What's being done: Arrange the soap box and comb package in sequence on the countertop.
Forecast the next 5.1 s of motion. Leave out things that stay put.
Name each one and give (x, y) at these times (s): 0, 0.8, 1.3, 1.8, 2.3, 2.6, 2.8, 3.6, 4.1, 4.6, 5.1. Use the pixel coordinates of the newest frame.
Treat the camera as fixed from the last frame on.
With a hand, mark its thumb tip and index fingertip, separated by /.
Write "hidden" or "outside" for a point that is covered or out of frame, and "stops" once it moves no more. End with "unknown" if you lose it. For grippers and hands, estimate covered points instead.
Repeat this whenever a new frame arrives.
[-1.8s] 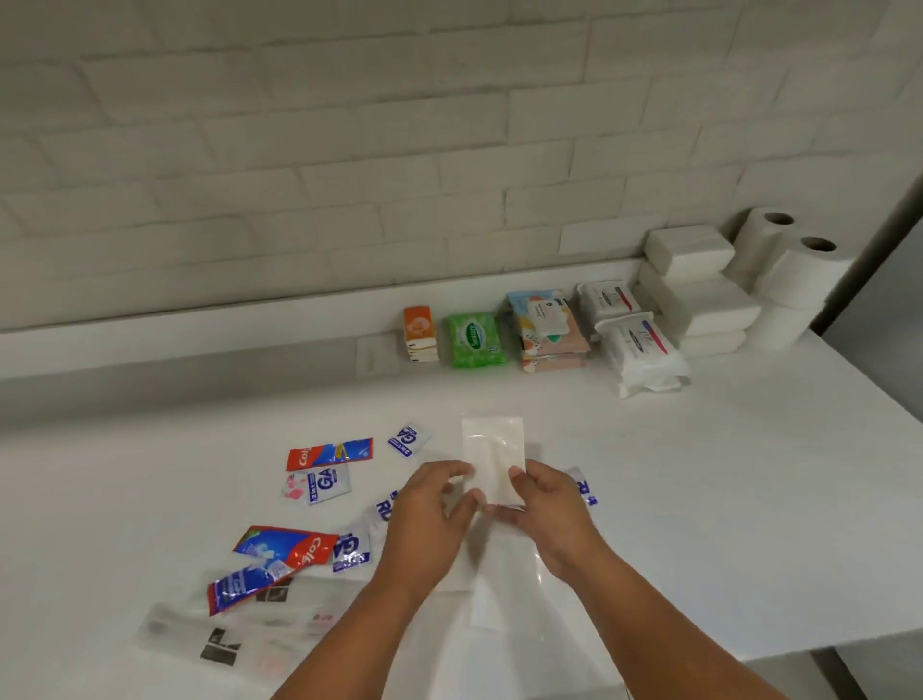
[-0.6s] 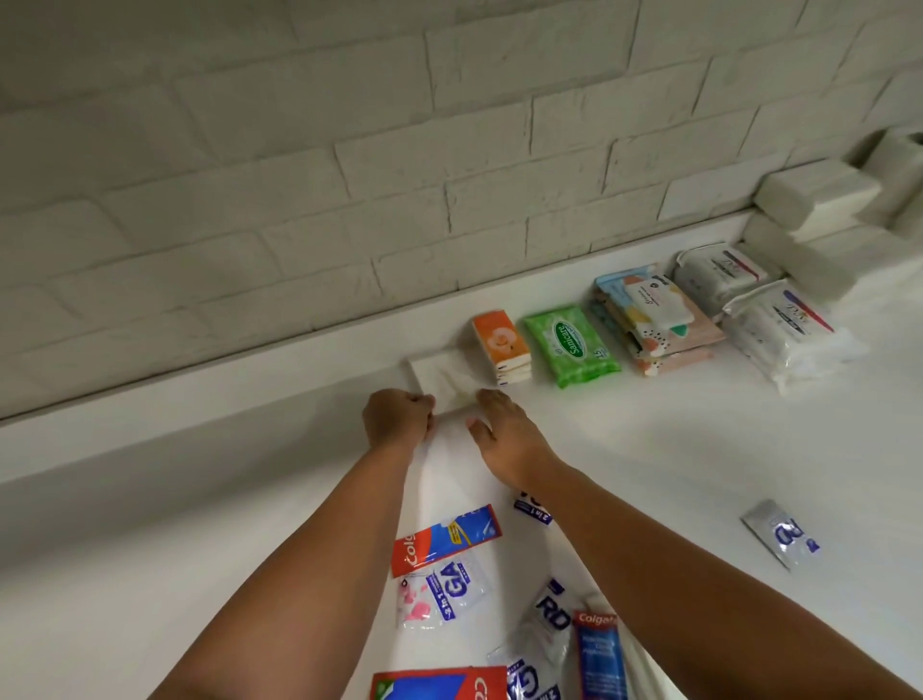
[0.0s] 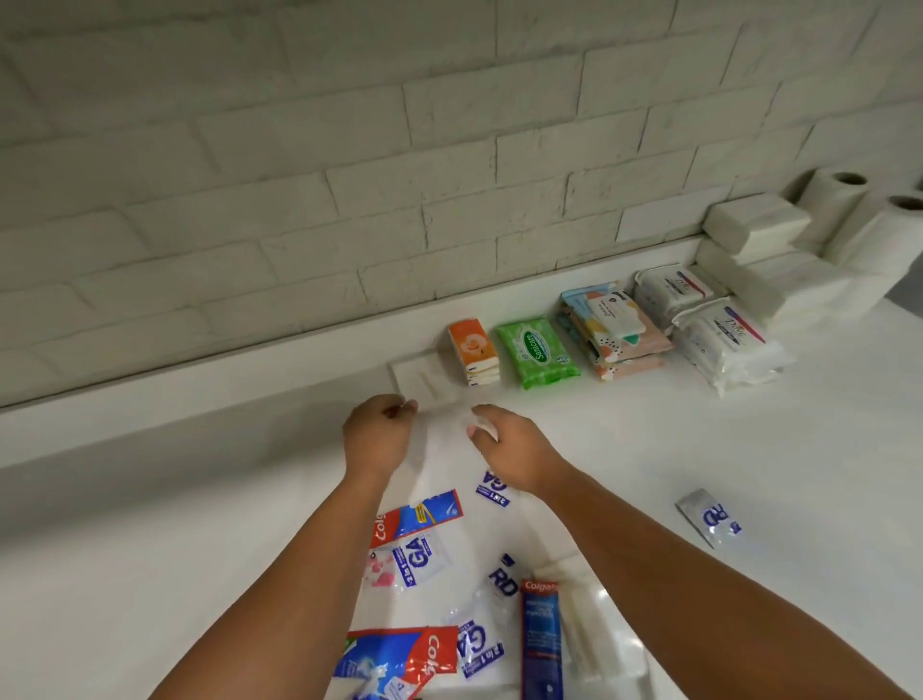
white packet in clear wrapper: hidden (698, 667) (695, 658) (701, 574) (600, 524) (491, 453) (432, 400) (423, 381) stops
white packet in clear wrapper: hidden hidden hidden hidden hidden hidden hidden hidden (608, 589) (644, 612) (768, 616)
left hand: (411, 403)/(411, 409) (667, 643)/(641, 620) (674, 637)/(648, 615) (731, 619)/(730, 599) (583, 548)/(583, 537) (471, 476)/(472, 480) (416, 420)/(416, 429) (406, 385)/(403, 398) (480, 469)/(483, 469) (645, 638)/(598, 578) (736, 637)/(738, 637)
right hand: (472, 427)/(475, 408) (736, 688)/(712, 622) (710, 692)/(700, 622) (741, 594)/(725, 624) (628, 504)/(610, 522) (527, 440)/(514, 443) (477, 420)/(468, 404) (444, 411)/(451, 384) (532, 442)/(523, 429) (683, 615)/(652, 601) (775, 624)/(767, 674)

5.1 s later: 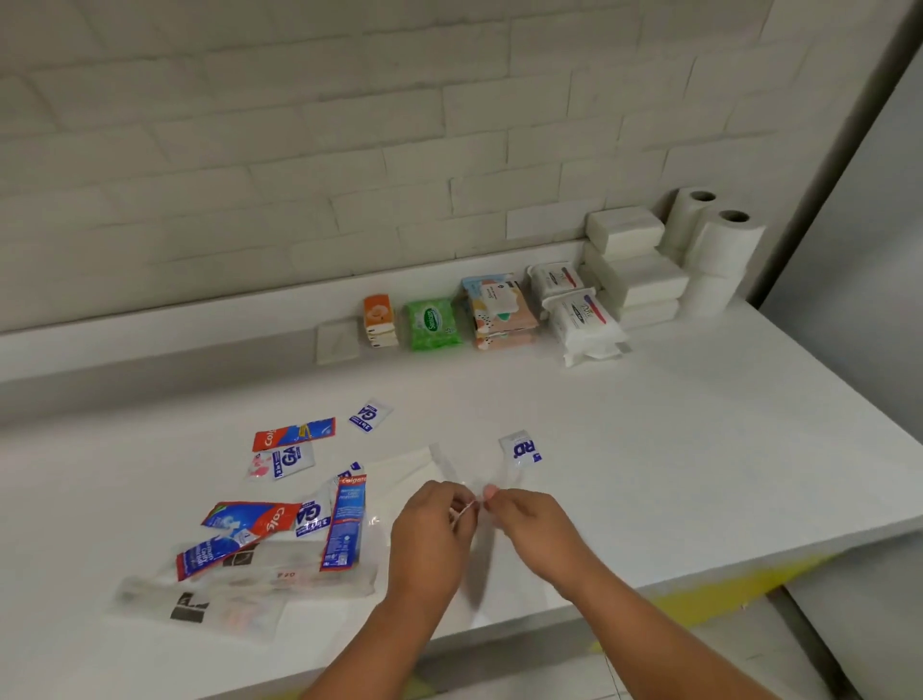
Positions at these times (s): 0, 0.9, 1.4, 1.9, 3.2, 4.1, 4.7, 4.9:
white packet in clear wrapper: (483, 483) (426, 438) (338, 370) (332, 340) stops
white packet in clear wrapper: hidden hidden hidden hidden (396, 508) (446, 502) (453, 417) (418, 407)
left hand: (473, 507)/(473, 505) (398, 451)/(399, 450) (307, 382)/(307, 379) (309, 352)/(309, 354) (382, 451)/(382, 439) (437, 512)/(414, 497) (450, 473)/(453, 444) (395, 428)/(391, 406)
right hand: (486, 489)/(481, 527) (439, 433)/(434, 441) (356, 376)/(349, 375) (344, 354)/(351, 344) (417, 449)/(405, 435) (477, 507)/(469, 497) (457, 433)/(440, 445) (435, 409)/(417, 401)

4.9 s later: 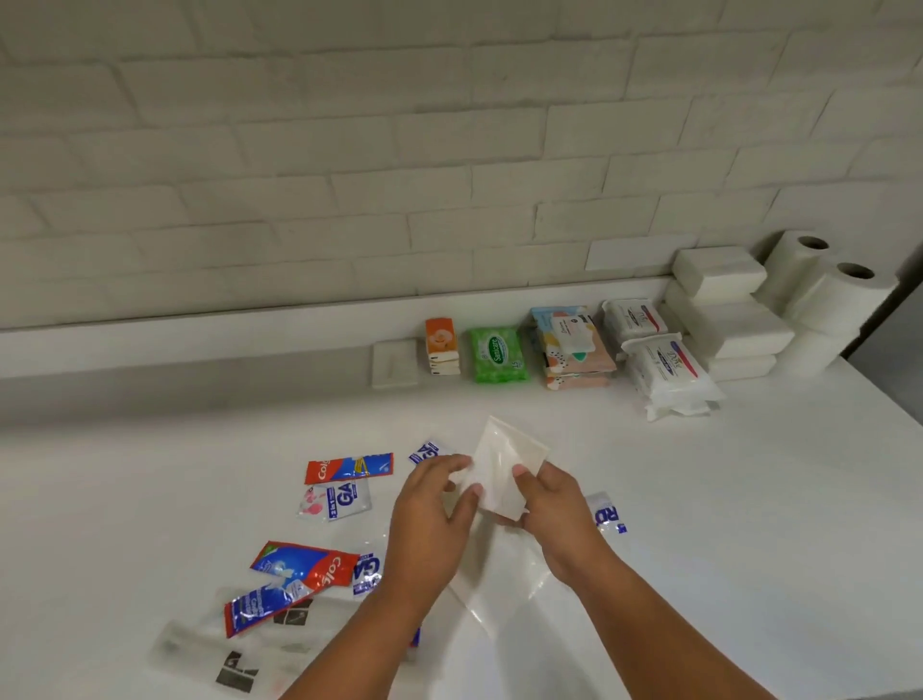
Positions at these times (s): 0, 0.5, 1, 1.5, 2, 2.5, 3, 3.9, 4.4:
white packet in clear wrapper: (502, 466) (398, 386) (390, 360) stops
white packet in clear wrapper: (499, 577) (499, 577) (499, 577) (499, 577) (499, 577) (499, 577) (500, 571) (473, 474) (406, 403)
left hand: (476, 487)/(471, 460) (373, 401)/(373, 402) (372, 371)/(368, 378) (374, 365)/(371, 378) (400, 425)/(401, 421) (495, 580)/(475, 527) (510, 582)/(496, 564) (446, 486)/(446, 477) (369, 412)/(370, 410)
right hand: (519, 469)/(499, 457) (421, 396)/(413, 399) (402, 369)/(409, 373) (399, 371)/(411, 375) (431, 426)/(431, 415) (515, 575)/(514, 555) (530, 593)/(529, 578) (493, 457)/(477, 467) (406, 406)/(407, 411)

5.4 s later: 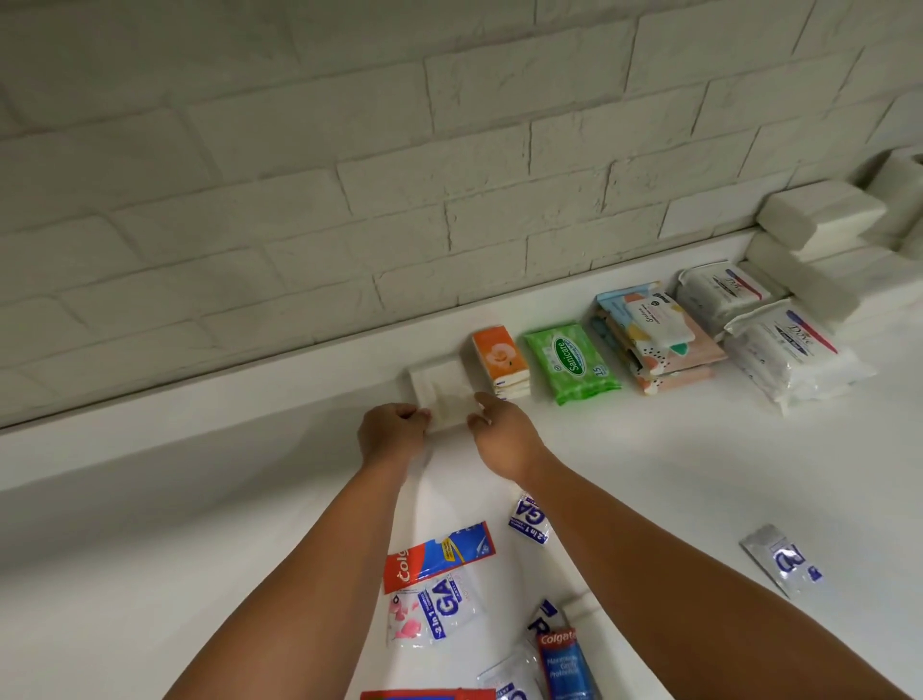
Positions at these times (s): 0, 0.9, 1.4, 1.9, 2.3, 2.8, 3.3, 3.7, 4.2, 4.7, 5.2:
white packet in clear wrapper: (711, 692) (711, 692) (726, 687) (720, 653) (610, 566) (470, 447) (444, 391) stops
white packet in clear wrapper: hidden hidden hidden hidden hidden hidden (607, 636) (607, 636) (607, 636) (629, 617) (673, 590)
left hand: (426, 410)/(428, 419) (622, 648)/(590, 584) (640, 640)/(623, 603) (638, 639)/(652, 635) (590, 597)/(576, 577) (445, 476)/(447, 478) (424, 406)/(426, 424) (422, 403)/(424, 425) (560, 544)/(553, 531) (635, 637)/(608, 574) (673, 595)/(673, 591)
right hand: (473, 416)/(476, 397) (651, 639)/(627, 571) (688, 642)/(667, 607) (677, 576)/(658, 594) (607, 536)/(585, 542) (514, 455)/(498, 445) (470, 419)/(480, 402) (479, 424)/(484, 402) (588, 515)/(573, 491) (662, 633)/(636, 566) (713, 556)/(705, 552)

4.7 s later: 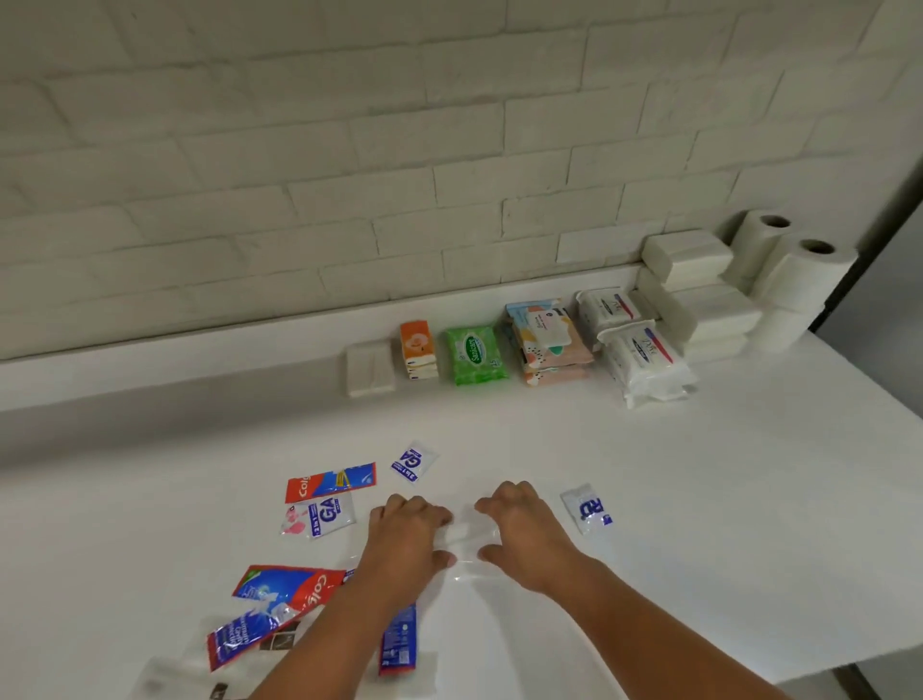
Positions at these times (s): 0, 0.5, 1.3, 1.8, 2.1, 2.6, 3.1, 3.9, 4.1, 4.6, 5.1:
white packet in clear wrapper: (469, 543) (489, 514) (451, 468) (384, 431) (362, 375) (368, 367) stops
long translucent package with black label: (209, 686) (209, 686) (209, 686) (209, 686) (209, 686) (209, 686) (209, 686) (209, 686) (209, 686) (272, 677) (263, 567)
left hand: (458, 547)/(453, 505) (469, 502)/(470, 500) (442, 506)/(440, 502) (354, 444)/(353, 448) (340, 383)/(339, 387) (350, 369)/(344, 388) (334, 387)/(335, 394) (277, 662)/(292, 643) outside/(257, 699) outside/(248, 692) (190, 622)/(184, 622)
right hand: (478, 545)/(475, 501) (517, 488)/(516, 487) (469, 467)/(446, 463) (399, 431)/(390, 428) (380, 388)/(381, 380) (374, 391)/(375, 389) (368, 410)/(382, 393) (302, 682)/(296, 648) outside/(282, 689) (291, 692)/(289, 666) (308, 512)/(302, 538)

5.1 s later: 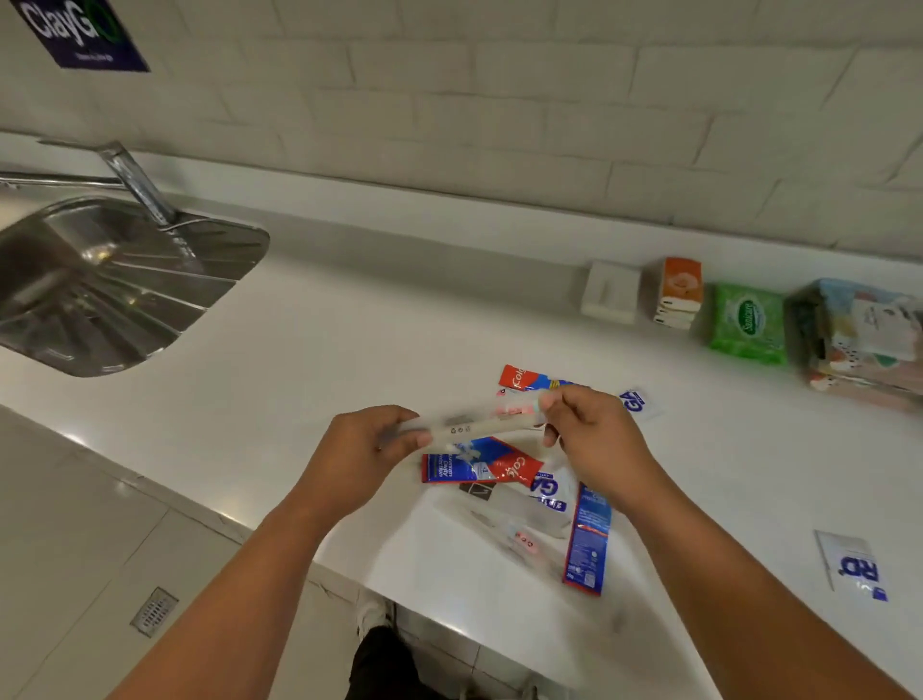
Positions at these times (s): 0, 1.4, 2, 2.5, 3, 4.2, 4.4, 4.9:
long translucent package with black label: (473, 423) (519, 259) (545, 262) (540, 280) (547, 285) (557, 302) stops
long translucent package with black label: (498, 501) hidden hidden hidden hidden (518, 508) (520, 500) (520, 438)
left hand: (427, 434)/(423, 432) (515, 305)/(521, 306) (526, 305)/(538, 304) (542, 310)/(530, 322) (544, 312)/(538, 318) (495, 513)/(517, 482) (497, 512)/(520, 484) (519, 456)/(530, 430)
right hand: (547, 398)/(533, 417) (528, 305)/(521, 310) (544, 321)/(529, 324) (553, 325)/(547, 331) (555, 331)/(550, 335) (534, 516)/(531, 495) (543, 504)/(532, 494) (550, 418)/(547, 426)

